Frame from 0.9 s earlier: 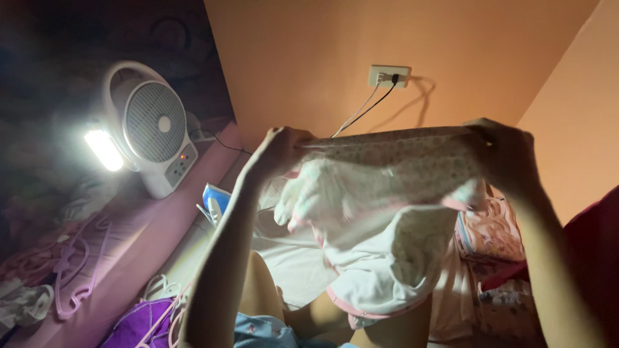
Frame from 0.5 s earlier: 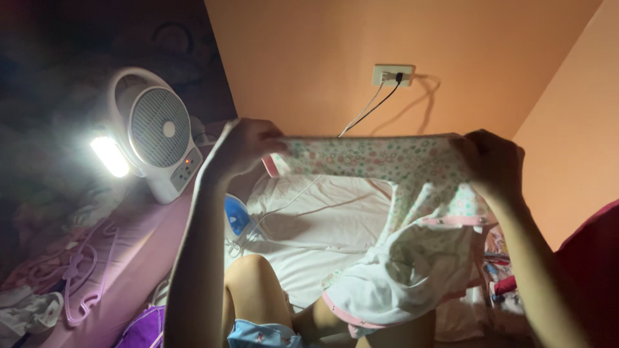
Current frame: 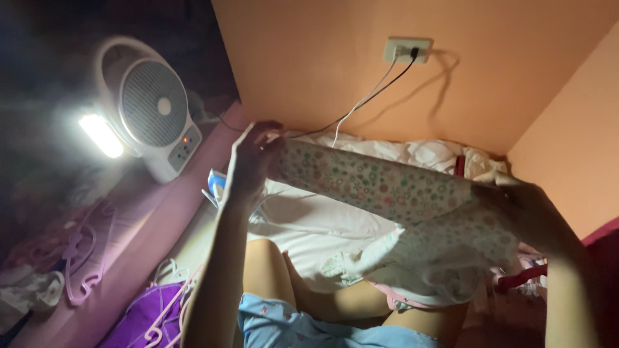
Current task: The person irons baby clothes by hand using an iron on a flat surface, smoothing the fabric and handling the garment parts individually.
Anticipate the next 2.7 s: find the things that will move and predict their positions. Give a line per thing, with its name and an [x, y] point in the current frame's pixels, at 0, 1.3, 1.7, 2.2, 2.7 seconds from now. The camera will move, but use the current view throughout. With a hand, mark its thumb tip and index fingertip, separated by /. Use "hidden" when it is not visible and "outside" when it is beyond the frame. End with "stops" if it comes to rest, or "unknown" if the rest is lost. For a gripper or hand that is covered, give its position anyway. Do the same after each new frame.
floral baby garment with pink trim: [430, 227] [365, 216] [369, 224] stops
blue and white clothes iron: [219, 189] [219, 189] [227, 201] [231, 188] [344, 207]
left hand: [281, 141]/[281, 126] [307, 231]/[298, 209] [251, 226]/[207, 220] [239, 214]/[219, 203] [348, 211]/[352, 202]
right hand: [475, 188]/[476, 189] [335, 209]/[340, 202] [273, 204]/[288, 201] [247, 216]/[248, 208] [387, 238]/[393, 223]

